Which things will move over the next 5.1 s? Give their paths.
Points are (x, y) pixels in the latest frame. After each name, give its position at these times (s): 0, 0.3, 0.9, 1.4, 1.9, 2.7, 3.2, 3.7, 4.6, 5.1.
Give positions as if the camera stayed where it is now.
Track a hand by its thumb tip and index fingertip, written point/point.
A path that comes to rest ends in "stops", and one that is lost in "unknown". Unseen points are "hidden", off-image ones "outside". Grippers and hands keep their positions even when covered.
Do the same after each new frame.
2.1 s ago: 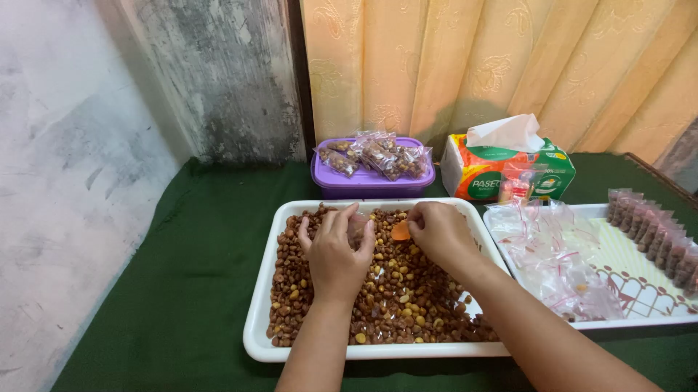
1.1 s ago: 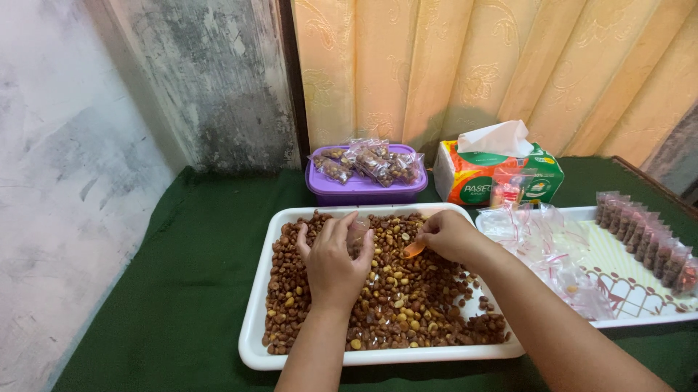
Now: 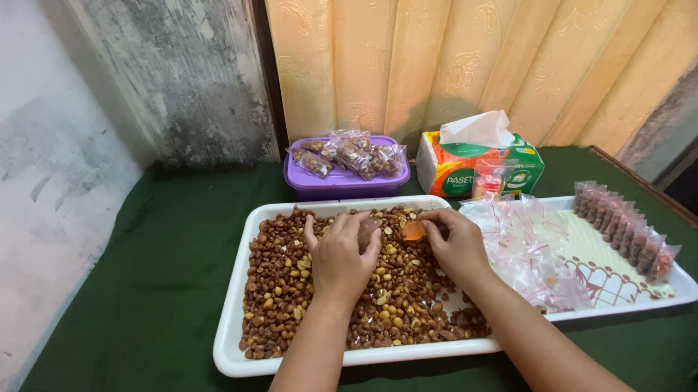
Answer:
small orange plastic spoon: (414, 231) (415, 231) (419, 230) (416, 229) (403, 275) (400, 231) (416, 223) (399, 223) stops
small clear plastic bag: (366, 232) (365, 232) (365, 233) (364, 231) (361, 230) (356, 224) (351, 223) (351, 223) (356, 223) (359, 225)
left hand: (377, 233)/(367, 217) (375, 232)/(367, 217) (372, 231)/(366, 217) (371, 232)/(366, 218) (368, 231)/(363, 216) (365, 230)/(355, 211) (357, 226)/(350, 208) (359, 227)/(350, 207) (367, 226)/(354, 209) (372, 230)/(358, 212)
right hand: (425, 220)/(419, 216) (428, 219)/(421, 215) (432, 220)/(424, 216) (429, 223)/(423, 215) (411, 264)/(400, 272) (408, 225)/(406, 225) (426, 217)/(421, 214) (410, 215)/(404, 212) (401, 218)/(398, 215) (410, 216)/(405, 213)

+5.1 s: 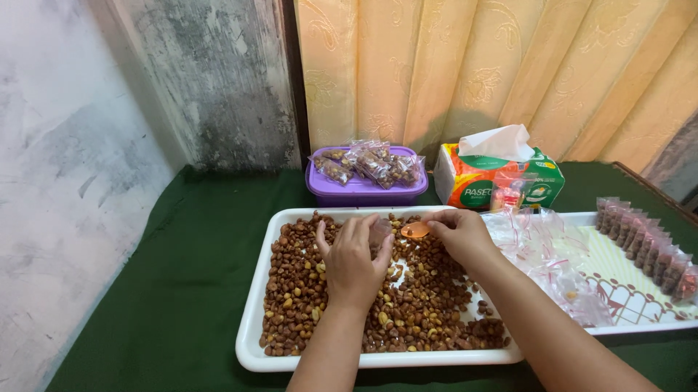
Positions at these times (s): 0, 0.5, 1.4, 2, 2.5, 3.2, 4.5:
small orange plastic spoon: (416, 230) (403, 242) (395, 247) (403, 246) (430, 220) (430, 238) (428, 234)
small clear plastic bag: (378, 232) (361, 233) (362, 233) (373, 233) (409, 244) (389, 232) (382, 227)
left hand: (391, 237)/(378, 219) (374, 226)/(360, 211) (376, 227)/(361, 211) (381, 239)/(368, 220) (417, 254)/(406, 221) (400, 236)/(385, 213) (382, 230)/(378, 211)
right hand: (428, 226)/(423, 223) (414, 232)/(407, 229) (405, 240)/(401, 236) (415, 238)/(412, 228) (447, 209)/(437, 197) (440, 230)/(436, 227) (442, 232)/(438, 224)

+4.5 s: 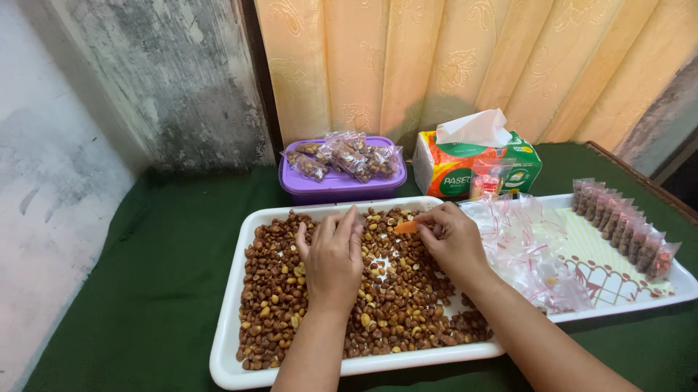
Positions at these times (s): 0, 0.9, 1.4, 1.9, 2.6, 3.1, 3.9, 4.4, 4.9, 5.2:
small orange plastic spoon: (407, 228) (407, 228) (416, 222) (400, 238) (406, 237) (406, 260) (364, 267) (361, 253) (382, 226) (399, 222)
small clear plastic bag: (358, 225) (357, 230) (353, 227) (339, 230) (339, 231) (342, 232) (330, 231) (319, 226) (350, 230) (354, 228)
left hand: (357, 228)/(353, 209) (362, 233)/(358, 213) (361, 229)/(346, 203) (348, 225)/(336, 204) (350, 226)/(340, 207) (351, 228)/(342, 208) (340, 225)/(331, 205) (334, 217)/(311, 199) (363, 227)/(350, 202) (368, 227)/(356, 203)
right hand: (421, 225)/(416, 217) (420, 225)/(417, 218) (428, 222)/(426, 217) (407, 240)/(407, 240) (415, 227)/(411, 226) (413, 244)/(409, 247) (374, 268)/(372, 260) (375, 246)/(369, 245) (394, 223)/(391, 218) (412, 221)/(409, 216)

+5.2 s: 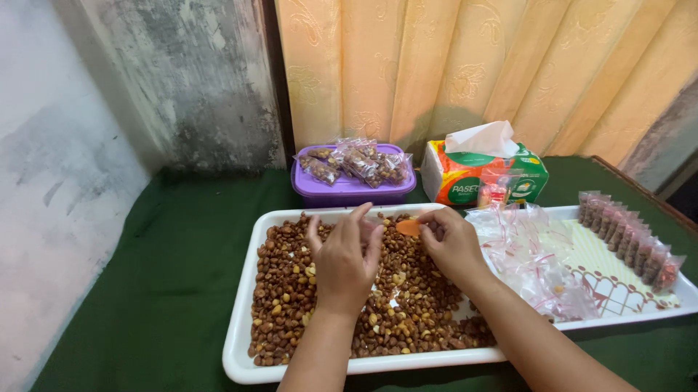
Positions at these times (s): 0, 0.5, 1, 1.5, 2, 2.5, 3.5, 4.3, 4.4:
small orange plastic spoon: (409, 226) (414, 223) (338, 241) (356, 255) (365, 271) (365, 257) (379, 242) (405, 243) (402, 239)
small clear plastic bag: (368, 230) (323, 220) (293, 222) (300, 225) (305, 225) (310, 227) (322, 230) (385, 249) (384, 248)
left hand: (382, 228)/(371, 205) (340, 215)/(320, 193) (314, 219)/(284, 199) (321, 221)/(294, 202) (325, 224)/(301, 207) (328, 225)/(305, 209) (337, 225)/(322, 210) (394, 262)/(391, 225) (396, 263)/(392, 223)
right hand: (422, 226)/(419, 221) (427, 224)/(424, 218) (353, 239)/(346, 235) (365, 242)/(360, 244) (370, 255)/(363, 257) (373, 246)/(370, 243) (387, 234)/(384, 232) (401, 226)/(403, 228) (402, 222)/(400, 225)

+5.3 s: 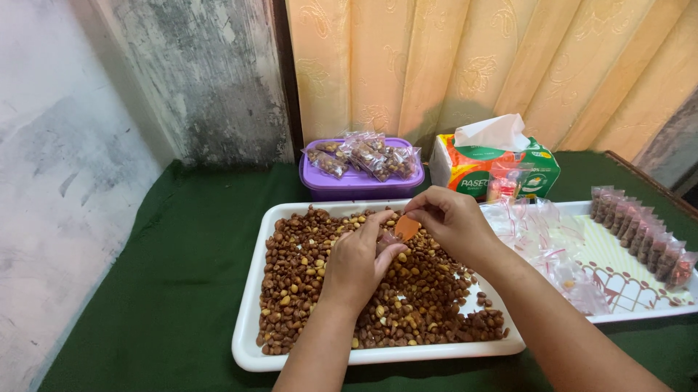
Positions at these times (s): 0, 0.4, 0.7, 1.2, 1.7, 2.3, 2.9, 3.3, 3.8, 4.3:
small orange plastic spoon: (407, 226) (405, 234) (409, 225) (408, 217) (448, 230) (435, 236) (418, 243) (417, 242) (415, 240) (410, 260)
small clear plastic bag: (387, 242) (387, 243) (388, 242) (390, 240) (357, 224) (364, 226) stops
left hand: (405, 246)/(392, 211) (402, 252)/(393, 214) (403, 248)/(392, 215) (407, 246)/(394, 213) (363, 219)/(355, 197) (380, 228)/(363, 202) (376, 224)/(368, 204) stops
right hand: (412, 214)/(409, 210) (401, 217)/(399, 218) (409, 209)/(406, 209) (410, 200)/(409, 197) (457, 221)/(454, 218) (442, 230)/(442, 226) (426, 236)/(422, 232) (406, 273)/(403, 276) (427, 237)/(423, 231) (414, 251)/(408, 252)

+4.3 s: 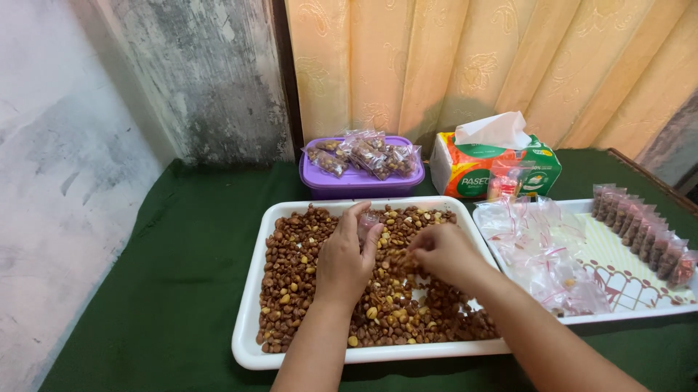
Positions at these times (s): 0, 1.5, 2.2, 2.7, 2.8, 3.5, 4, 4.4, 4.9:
small orange plastic spoon: (410, 259) (403, 243) (423, 229) (428, 252) (428, 249) (424, 270) (427, 218) (431, 225) (431, 233)
small clear plastic bag: (366, 225) (365, 225) (366, 223) (367, 226) (368, 225) (368, 225) (397, 239) (386, 235) (369, 228)
left hand: (379, 225)/(367, 203) (376, 225)/(366, 204) (377, 225)/(367, 205) (380, 226)/(369, 204) (380, 227)/(369, 205) (380, 226)/(369, 204) (408, 246)/(398, 208) (400, 238)/(388, 204) (382, 229)/(370, 200)
right hand: (414, 250)/(408, 251) (413, 235)/(409, 234) (436, 221)/(432, 217) (434, 237)/(431, 238) (433, 235)/(431, 237) (427, 257)/(423, 261) (439, 211)/(433, 208) (441, 208)/(437, 209) (404, 283)/(405, 290)

